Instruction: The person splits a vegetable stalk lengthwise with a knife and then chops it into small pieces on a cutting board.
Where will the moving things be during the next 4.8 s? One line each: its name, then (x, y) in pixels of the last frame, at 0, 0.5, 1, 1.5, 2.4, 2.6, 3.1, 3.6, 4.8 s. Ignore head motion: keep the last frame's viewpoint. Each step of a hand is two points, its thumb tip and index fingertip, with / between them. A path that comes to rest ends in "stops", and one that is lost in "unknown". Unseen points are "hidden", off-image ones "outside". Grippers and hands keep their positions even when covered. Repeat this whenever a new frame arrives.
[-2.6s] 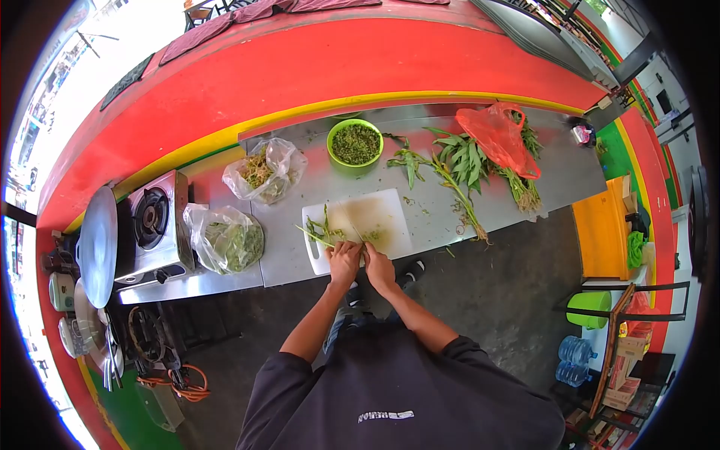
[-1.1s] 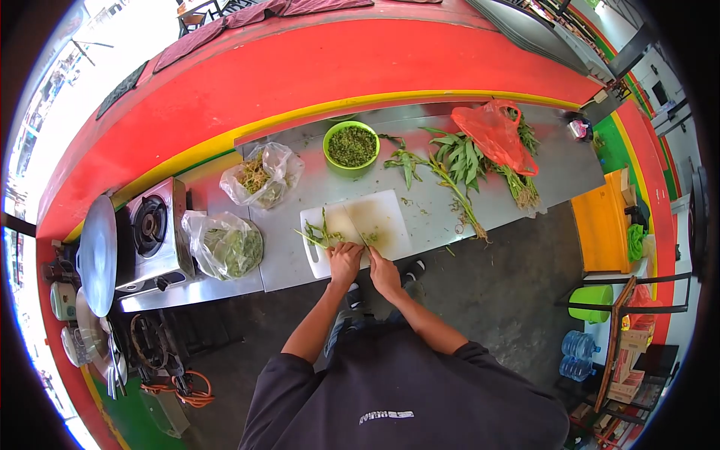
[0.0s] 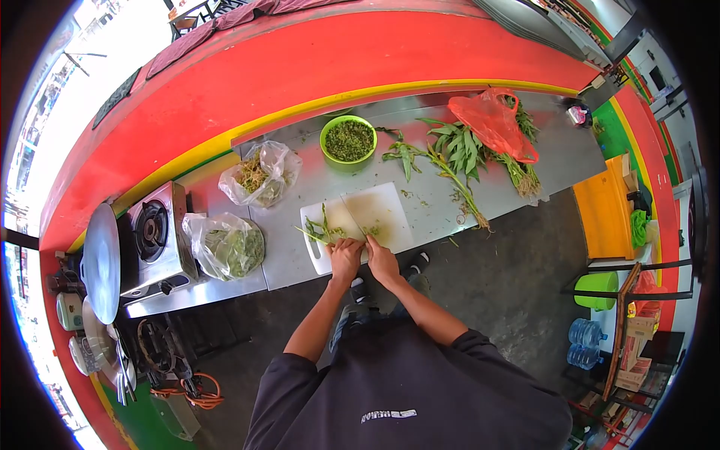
left hand: (361, 247)/(362, 245) (361, 247)/(362, 245) (361, 247)/(362, 244) (361, 248)/(362, 245) (360, 246)/(359, 242) (360, 247)/(360, 243) (359, 248)/(358, 243) (360, 248)/(361, 245) (344, 249)/(342, 242)

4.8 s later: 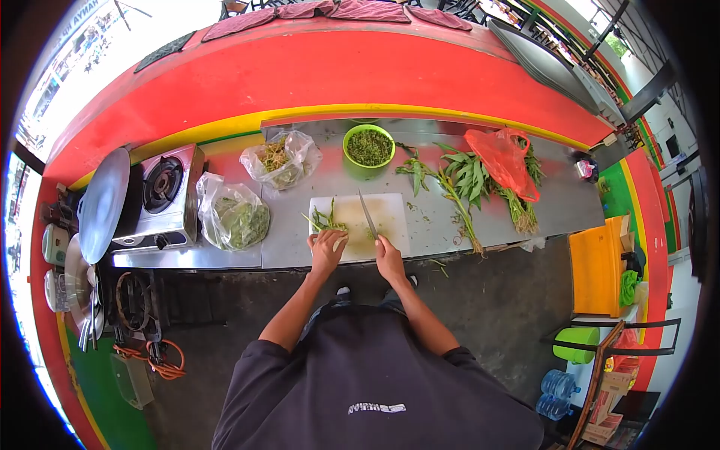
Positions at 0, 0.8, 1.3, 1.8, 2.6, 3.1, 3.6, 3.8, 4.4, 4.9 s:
kitchen knife: (371, 224) (371, 242) (374, 247) (367, 236) (366, 238) (364, 237) stops
left hand: (345, 241)/(345, 234) (353, 247)/(352, 246) (358, 243)/(361, 241) (356, 245)/(362, 240) (360, 244)/(362, 241) (358, 245)/(361, 241) stops
right hand: (377, 242)/(379, 237) (379, 260)/(380, 255) (381, 268)/(383, 263) (373, 252)/(374, 246) (370, 255)/(372, 249) (369, 253)/(371, 247) (367, 254)/(370, 246) (364, 248)/(367, 241) stops

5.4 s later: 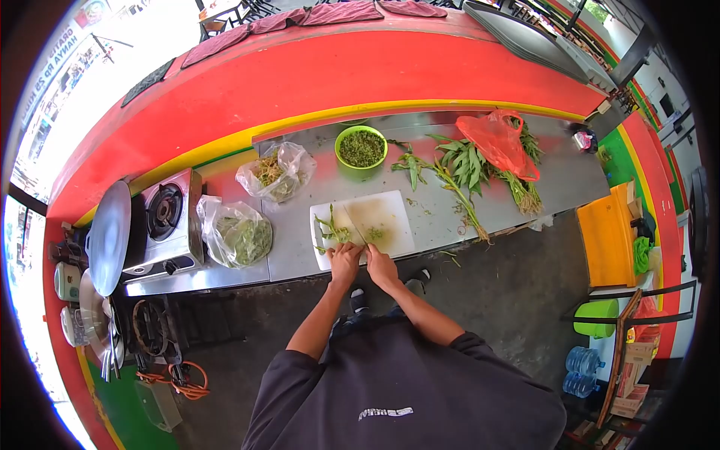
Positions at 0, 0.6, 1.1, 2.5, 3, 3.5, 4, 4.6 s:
kitchen knife: (361, 235) (362, 240) (376, 230) (371, 247) (369, 240) stops
right hand: (366, 250)/(369, 244) (368, 259)/(371, 252) (379, 247)/(383, 238) (376, 260)/(381, 271) (373, 252)/(378, 265) stops

